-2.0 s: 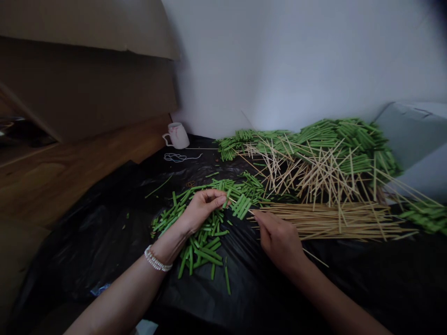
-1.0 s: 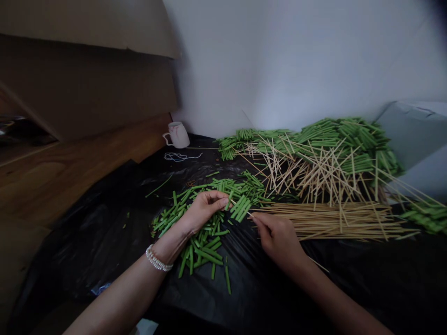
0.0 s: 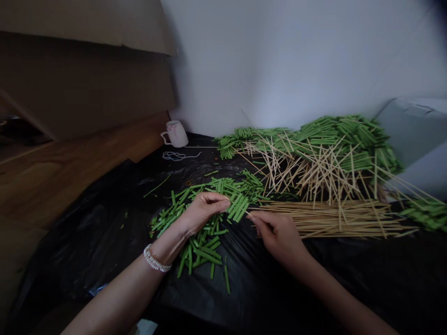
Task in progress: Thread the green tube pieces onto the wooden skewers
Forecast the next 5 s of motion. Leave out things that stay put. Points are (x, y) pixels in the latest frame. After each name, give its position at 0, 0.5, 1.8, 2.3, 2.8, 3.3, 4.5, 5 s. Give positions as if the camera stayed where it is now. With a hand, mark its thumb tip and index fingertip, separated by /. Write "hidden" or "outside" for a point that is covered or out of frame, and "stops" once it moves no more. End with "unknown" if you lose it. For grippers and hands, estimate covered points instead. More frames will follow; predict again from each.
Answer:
wooden skewer: (249, 214) (266, 201) (252, 209) (252, 209) (251, 212) (251, 213) (250, 213) (259, 189)
green tube piece: (231, 202) (247, 188) (236, 197) (236, 199) (235, 201) (234, 203) (233, 199) (202, 174)
green tube piece: hidden hidden (224, 191) (226, 194) (228, 197) (228, 198) (231, 197) (199, 173)
left hand: (231, 202)/(230, 202) (230, 204)/(237, 199) (225, 193)/(228, 189) (226, 195)/(228, 192) (230, 198)/(229, 196) (228, 200)/(228, 198) (234, 206)/(233, 207) (207, 179)/(204, 178)
right hand: (256, 218)/(247, 222) (271, 208)/(263, 201) (263, 217)/(252, 209) (262, 218)/(251, 210) (260, 220)/(249, 213) (257, 219)/(249, 222) (257, 219)/(245, 215) (289, 204)/(275, 192)

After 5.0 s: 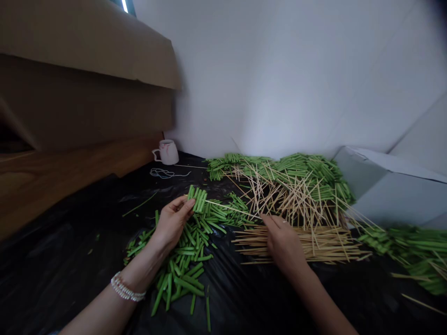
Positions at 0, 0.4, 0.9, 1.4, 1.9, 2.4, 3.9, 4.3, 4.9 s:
wooden skewer: (246, 213) (244, 211) (268, 186) (271, 173) hidden hidden hidden hidden hidden
left hand: (198, 202)/(195, 200) (191, 197)/(192, 191) (201, 203)/(204, 199) (202, 205)/(206, 203) (207, 209)/(211, 207) (209, 210)/(211, 209) (214, 216)/(216, 214) (214, 218)/(219, 216) (217, 221)/(217, 221)
right hand: (272, 229)/(259, 217) (265, 223)/(261, 229) (275, 212)/(269, 211) (271, 194)/(271, 190) (280, 218)/(275, 216) (267, 230)/(264, 233) (257, 246)/(241, 226) (254, 247)/(239, 228) (252, 247)/(237, 231)

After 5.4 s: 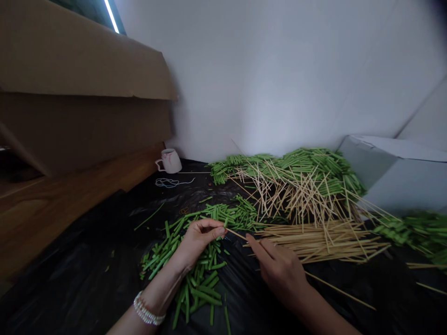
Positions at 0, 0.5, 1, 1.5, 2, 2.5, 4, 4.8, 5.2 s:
green tube piece: (225, 226) (224, 226) (226, 227) (235, 234) (244, 227) (244, 230) (239, 235) stops
left hand: (227, 229)/(225, 228) (225, 229)/(223, 227) (228, 231)/(227, 230) (236, 240)/(235, 239) (218, 222)/(217, 225) (214, 236)/(222, 231) (225, 228)/(225, 225) stops
right hand: (264, 251)/(248, 237) (260, 249)/(247, 237) (259, 250)/(246, 239) (254, 250)/(241, 242) (265, 242)/(253, 231) (265, 243)/(254, 233) (262, 248)/(250, 236) stops

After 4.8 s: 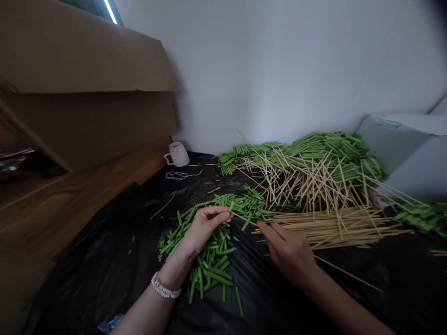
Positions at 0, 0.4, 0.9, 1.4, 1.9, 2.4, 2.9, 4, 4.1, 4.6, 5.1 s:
green tube piece: (247, 221) (247, 222) (246, 222) (246, 225) (244, 225) (243, 227) (254, 216) (247, 222) stops
green tube piece: (230, 209) (232, 210) (231, 210) (232, 214) (234, 215) (235, 217) (251, 214) (245, 220) stops
left hand: (231, 214)/(232, 211) (232, 215)/(232, 212) (232, 215)/(231, 212) (234, 219)/(232, 216) (235, 221)/(233, 219) (237, 225)/(235, 222) (225, 211)/(226, 211) (227, 210)/(229, 206) (230, 211)/(231, 208) (231, 213)/(234, 211) (232, 215)/(234, 212)

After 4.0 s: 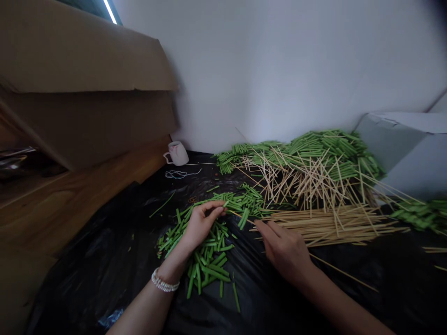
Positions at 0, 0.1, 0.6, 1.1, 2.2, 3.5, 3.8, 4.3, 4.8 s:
green tube piece: (225, 205) (226, 206) (228, 209) (229, 209) (235, 217) stops
left hand: (225, 208)/(227, 204) (227, 209)/(229, 206) (228, 211)/(232, 209) (229, 213)/(232, 210) (235, 221)/(235, 220) (228, 213)/(228, 211) (227, 212)/(228, 208) (227, 212)/(229, 210) (229, 214)/(229, 212)

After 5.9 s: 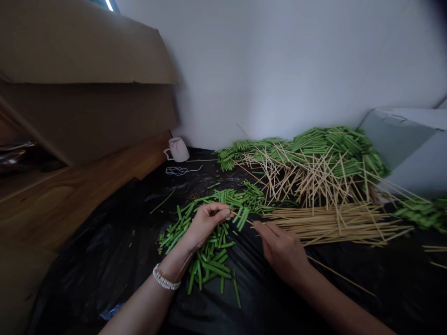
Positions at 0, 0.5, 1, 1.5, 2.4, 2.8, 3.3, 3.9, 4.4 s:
left hand: (233, 211)/(233, 212) (231, 213)/(229, 210) (236, 221)/(235, 216) (230, 213)/(232, 210) (224, 220)/(220, 221) (223, 203)/(223, 206) (228, 207)/(226, 203) (229, 211)/(230, 206) (230, 211)/(231, 207)

